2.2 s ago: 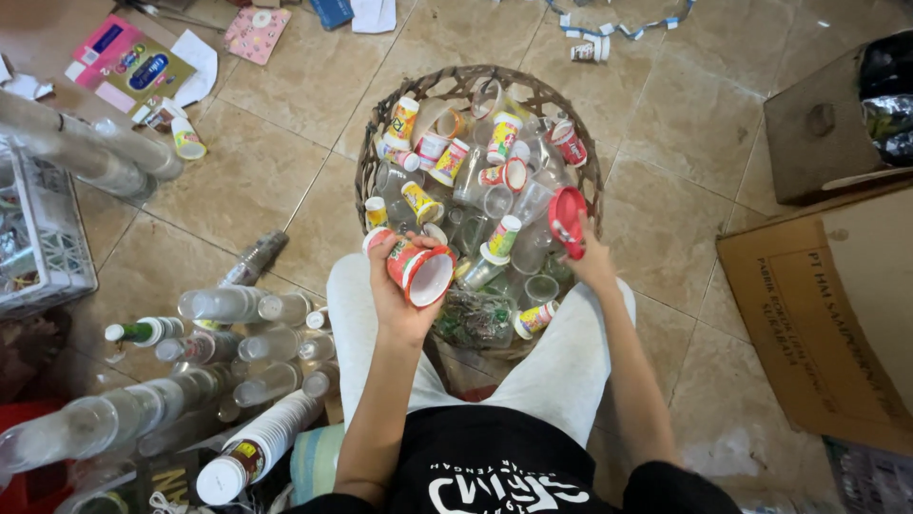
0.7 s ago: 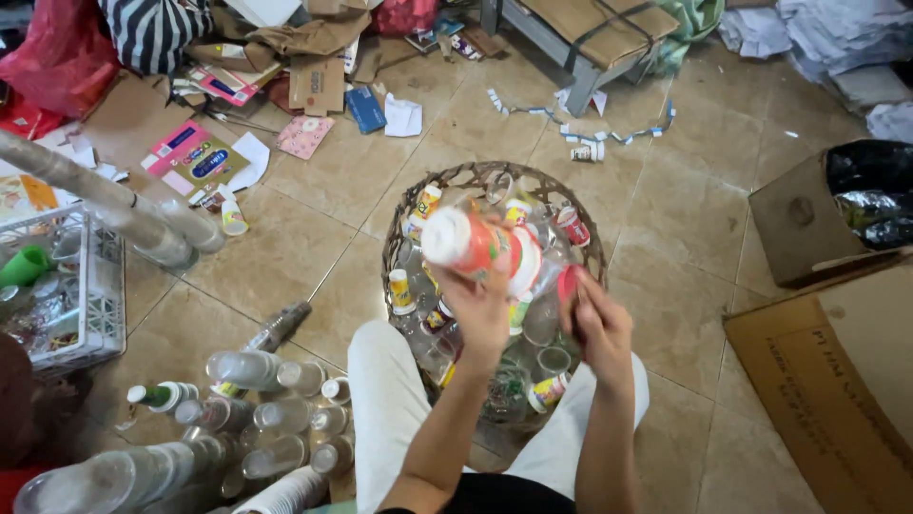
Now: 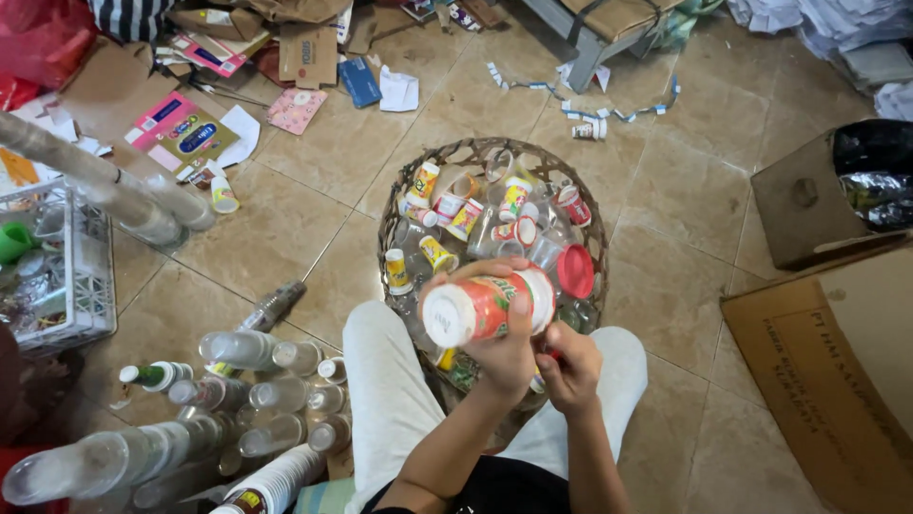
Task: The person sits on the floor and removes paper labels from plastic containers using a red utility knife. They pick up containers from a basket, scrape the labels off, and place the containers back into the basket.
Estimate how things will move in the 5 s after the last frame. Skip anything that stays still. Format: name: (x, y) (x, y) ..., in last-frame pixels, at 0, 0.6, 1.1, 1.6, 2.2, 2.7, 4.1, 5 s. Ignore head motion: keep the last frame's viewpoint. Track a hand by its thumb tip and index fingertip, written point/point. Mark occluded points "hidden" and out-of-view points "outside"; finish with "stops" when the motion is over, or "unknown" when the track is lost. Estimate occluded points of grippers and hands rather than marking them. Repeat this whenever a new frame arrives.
red and white labeled plastic cup: (486, 307) (469, 308) (459, 333) (457, 357) (472, 352) (469, 355) (470, 338) (466, 345)
red utility knife: (546, 346) (543, 347) (543, 367) (530, 376) (536, 384) (535, 386) (534, 392) (528, 375)
left hand: (527, 292)/(453, 264) (506, 285)/(451, 271) (491, 309)/(441, 302) (483, 340)/(432, 325) (494, 338)/(450, 318) (491, 342)/(447, 323) (488, 326)/(453, 302) (492, 328)/(450, 315)
right hand: (539, 355)/(546, 325) (530, 363)/(519, 341) (536, 379)/(572, 320) (512, 385)/(524, 344) (519, 392)/(528, 381) (517, 386)/(525, 372) (508, 388)/(523, 380) (507, 376)/(530, 387)

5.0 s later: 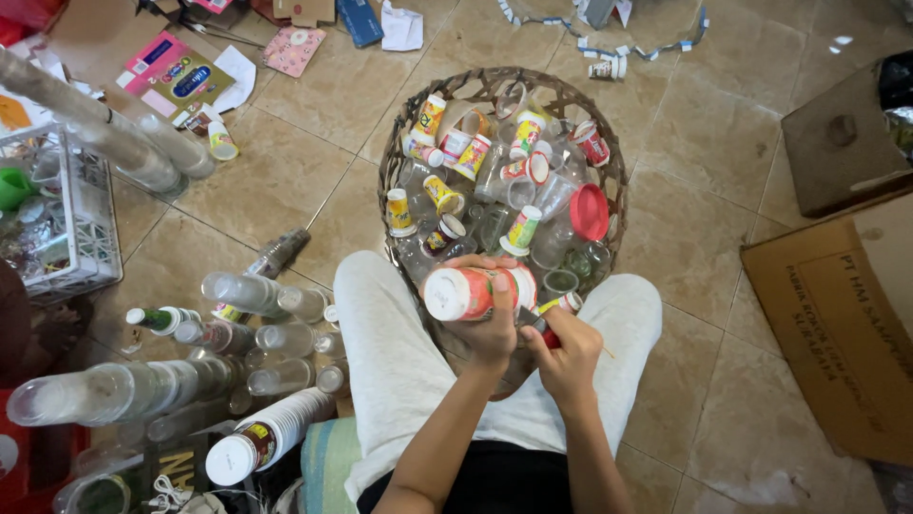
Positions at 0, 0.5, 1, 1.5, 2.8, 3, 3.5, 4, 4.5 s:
red and white labeled plastic cup: (478, 293) (492, 314) (493, 298) (481, 290) (502, 307) (501, 299) (506, 301) (492, 293) (498, 302)
red utility knife: (541, 327) (575, 330) (577, 335) (548, 340) (558, 340) (556, 341) (554, 334) stops
left hand: (506, 275)/(462, 261) (527, 296)/(468, 286) (525, 287)/(481, 266) (512, 273)/(474, 252) (538, 293)/(485, 273) (531, 285)/(486, 265) (543, 286)/(491, 270) (525, 273)/(474, 263) (531, 281)/(481, 269)
right hand: (519, 327)/(542, 340) (541, 325)/(547, 316) (547, 318)/(544, 322) (534, 349)/(530, 331) (545, 348)/(546, 344) (541, 347)/(543, 345) (544, 337)/(550, 347) (533, 335)/(537, 329) (544, 334)/(543, 331)

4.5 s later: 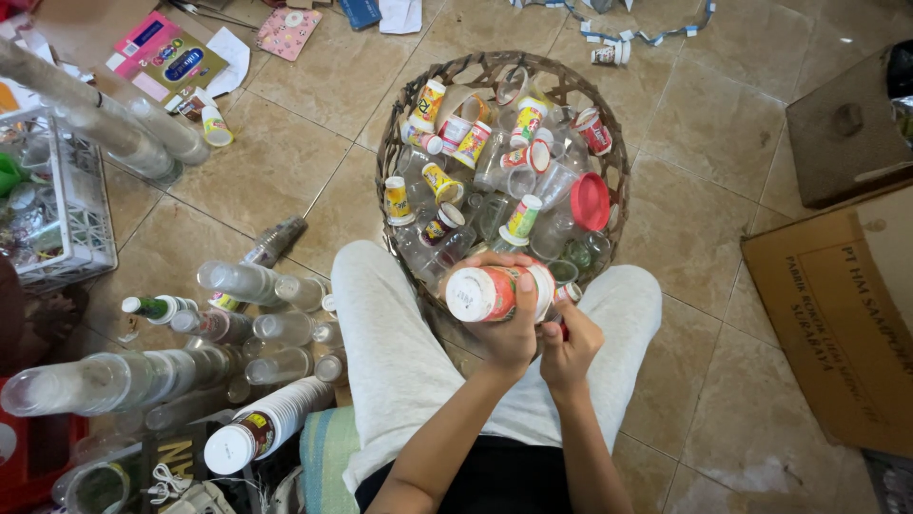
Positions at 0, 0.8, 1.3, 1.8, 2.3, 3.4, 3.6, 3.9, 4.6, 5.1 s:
red and white labeled plastic cup: (499, 294) (497, 300) (504, 297) (500, 268) (484, 269) (493, 278) (493, 273) (492, 275) (503, 284) (498, 288)
left hand: (533, 273)/(482, 260) (532, 292)/(485, 271) (536, 292)/(489, 262) (517, 260)/(492, 238) (484, 258)/(459, 245) (505, 263)/(475, 247) (498, 259)/(477, 245) (512, 263)/(474, 247) (527, 274)/(486, 257) (525, 282)/(488, 256)
right hand: (545, 326)/(543, 324) (545, 327)/(545, 331) (542, 325)/(550, 332) (536, 324)/(543, 325) (516, 322)/(526, 319) (528, 329)/(535, 324) (528, 329)/(535, 319) (531, 321)/(538, 320) (540, 315)/(548, 329) (546, 325)/(551, 333)

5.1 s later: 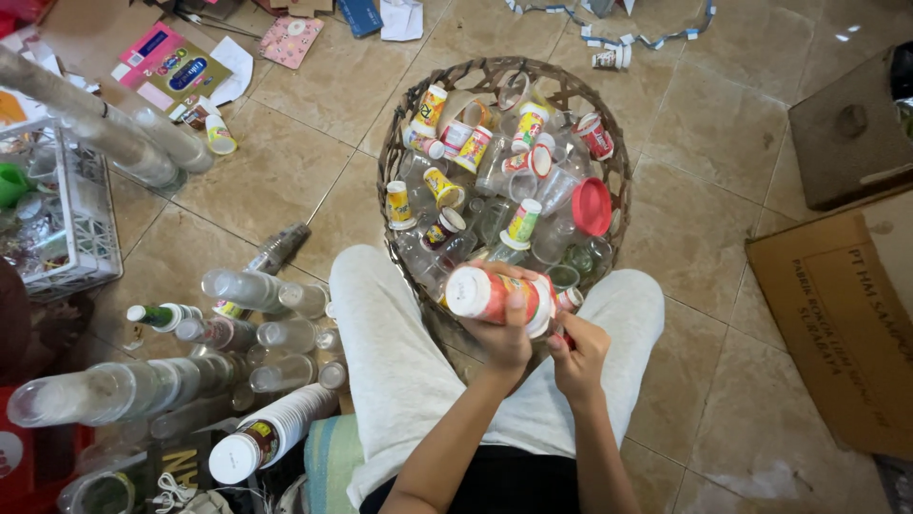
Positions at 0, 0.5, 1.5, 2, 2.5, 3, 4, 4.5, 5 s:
red and white labeled plastic cup: (499, 298) (511, 309) (503, 298) (504, 296) (509, 277) (489, 296) (497, 305) (495, 311) (490, 302)
left hand: (527, 293)/(489, 266) (542, 309)/(500, 273) (527, 302)/(499, 259) (536, 296)/(496, 257) (518, 265)/(500, 245) (514, 288)/(471, 263) (530, 302)/(486, 277) (527, 309)/(483, 279) (516, 300)/(483, 269)
right hand: (549, 335)/(554, 342) (563, 337)/(559, 352) (549, 340)/(553, 349) (539, 337)/(549, 347) (546, 334)/(548, 337) (535, 328)/(542, 326) (545, 335)/(545, 338) (544, 341)/(549, 344) (542, 339)/(541, 341)

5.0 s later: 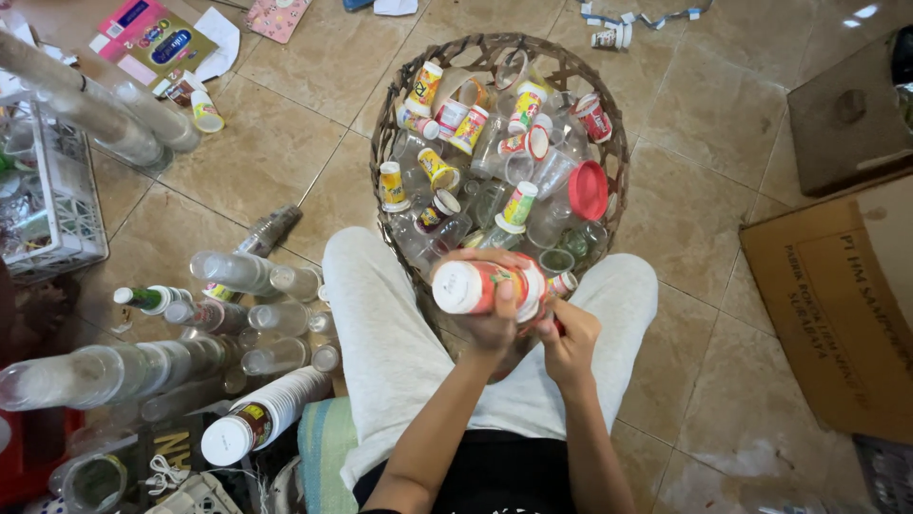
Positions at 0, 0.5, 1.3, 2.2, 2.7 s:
red and white labeled plastic cup: (488, 288) (491, 293) (481, 282) (496, 281) (535, 326)
red utility knife: (553, 323) (551, 324) (550, 317) (555, 319) (609, 289)
left hand: (515, 286)/(481, 255) (523, 294)/(484, 263) (501, 276)/(469, 244) (515, 281)/(487, 245) (549, 347)/(566, 312)
right hand: (541, 325)/(539, 328) (537, 326)/(539, 325) (538, 319)/(564, 272) (553, 324)/(580, 267) (649, 274)/(604, 243)

